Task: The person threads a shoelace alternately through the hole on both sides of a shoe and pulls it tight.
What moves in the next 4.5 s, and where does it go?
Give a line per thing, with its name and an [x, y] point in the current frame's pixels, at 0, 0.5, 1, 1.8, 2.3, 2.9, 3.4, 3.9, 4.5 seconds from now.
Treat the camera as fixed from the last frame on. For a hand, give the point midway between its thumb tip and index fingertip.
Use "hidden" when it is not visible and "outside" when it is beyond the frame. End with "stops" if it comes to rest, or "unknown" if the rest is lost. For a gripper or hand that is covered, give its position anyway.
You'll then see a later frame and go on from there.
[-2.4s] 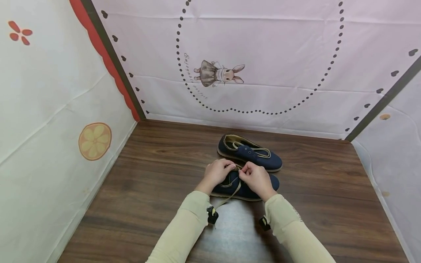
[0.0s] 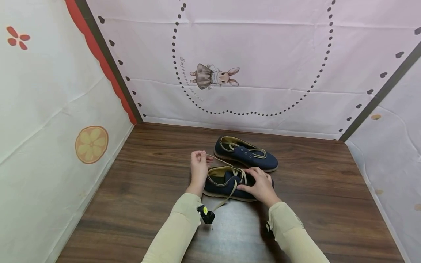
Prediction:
navy blue shoe: [237, 185] [235, 184] [235, 185] [215, 180] [189, 170] [217, 153] [226, 151] stops
navy blue shoe: [246, 154] [246, 154] [246, 154] [243, 154] [256, 162] [246, 183] [236, 184] [230, 186] [231, 187]
tan shoelace: [237, 175] [237, 176] [237, 176] [213, 174] [187, 164] [211, 147] [222, 144] [228, 145] [228, 144]
tan shoelace: [253, 151] [253, 151] [253, 151] [237, 147] [247, 157] [236, 180] [225, 181] [218, 183] [242, 187]
left hand: [196, 152] [197, 168] [200, 163] [190, 184] [166, 172] [192, 149] [203, 144] [212, 150] [212, 182]
right hand: [232, 177] [232, 177] [233, 174] [243, 159] [257, 166] [249, 188] [237, 190] [233, 188] [239, 187]

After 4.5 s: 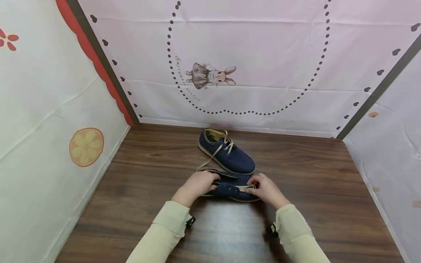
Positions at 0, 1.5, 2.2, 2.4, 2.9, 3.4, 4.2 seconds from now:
tan shoelace: [240, 187] [251, 182] [251, 215] [250, 217] [248, 219] [248, 219] [251, 220]
left hand: [210, 183] [213, 189] [224, 178] [225, 184] [225, 186] [223, 188] [222, 188]
right hand: [237, 187] [256, 151] [232, 178] [233, 182] [235, 194] [228, 190] [228, 188]

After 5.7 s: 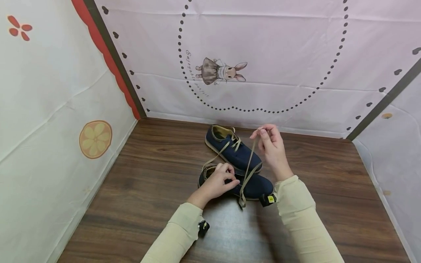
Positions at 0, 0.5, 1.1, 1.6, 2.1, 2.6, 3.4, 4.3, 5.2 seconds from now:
tan shoelace: [247, 175] [245, 194] [246, 197] [245, 197] [244, 197] [244, 197] [244, 172] [243, 172] [243, 177]
left hand: [229, 182] [227, 168] [229, 169] [229, 170] [229, 171] [230, 175] [229, 172] [228, 172] [225, 182]
right hand: [249, 131] [235, 173] [235, 175] [234, 173] [233, 169] [233, 171] [262, 126] [263, 125] [233, 187]

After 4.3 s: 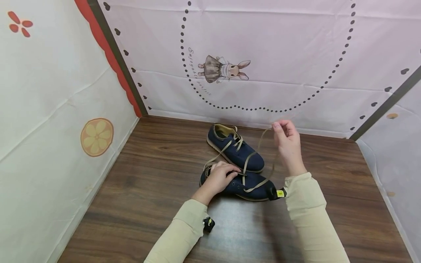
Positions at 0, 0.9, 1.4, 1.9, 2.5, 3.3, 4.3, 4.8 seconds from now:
tan shoelace: [245, 172] [245, 176] [244, 177] [244, 177] [244, 174] [245, 181] [237, 181] [235, 183]
left hand: [230, 171] [226, 182] [227, 181] [227, 181] [226, 181] [223, 173] [194, 151] [181, 147]
right hand: [267, 124] [235, 187] [235, 191] [234, 189] [229, 186] [246, 183] [230, 189] [233, 191]

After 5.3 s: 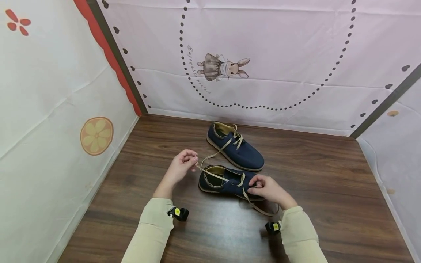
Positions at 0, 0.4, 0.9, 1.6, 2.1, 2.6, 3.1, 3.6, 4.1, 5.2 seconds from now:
tan shoelace: [240, 183] [242, 181] [242, 180] [242, 179] [241, 179] [241, 180] [241, 179] [244, 179] [242, 179] [230, 169]
left hand: [189, 156] [195, 156] [191, 156] [225, 173] [227, 172] [225, 172] [220, 170] [223, 170] [218, 164] [163, 141]
right hand: [241, 186] [243, 170] [234, 168] [234, 167] [230, 168] [229, 165] [246, 177] [237, 167] [235, 173] [235, 174]

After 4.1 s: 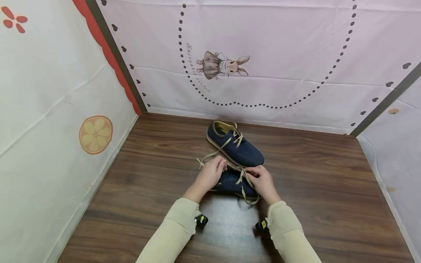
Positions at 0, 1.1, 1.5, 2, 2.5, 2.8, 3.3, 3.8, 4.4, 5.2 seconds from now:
tan shoelace: [242, 178] [230, 168] [229, 168] [230, 168] [234, 173] [233, 175] [233, 176] [236, 178] [232, 176] [215, 173]
left hand: [217, 163] [162, 140] [159, 141] [158, 142] [211, 158] [218, 170] [221, 175] [222, 176] [222, 178] [170, 151]
right hand: [235, 171] [235, 172] [235, 173] [235, 173] [232, 175] [225, 181] [225, 182] [223, 182] [222, 172] [229, 183]

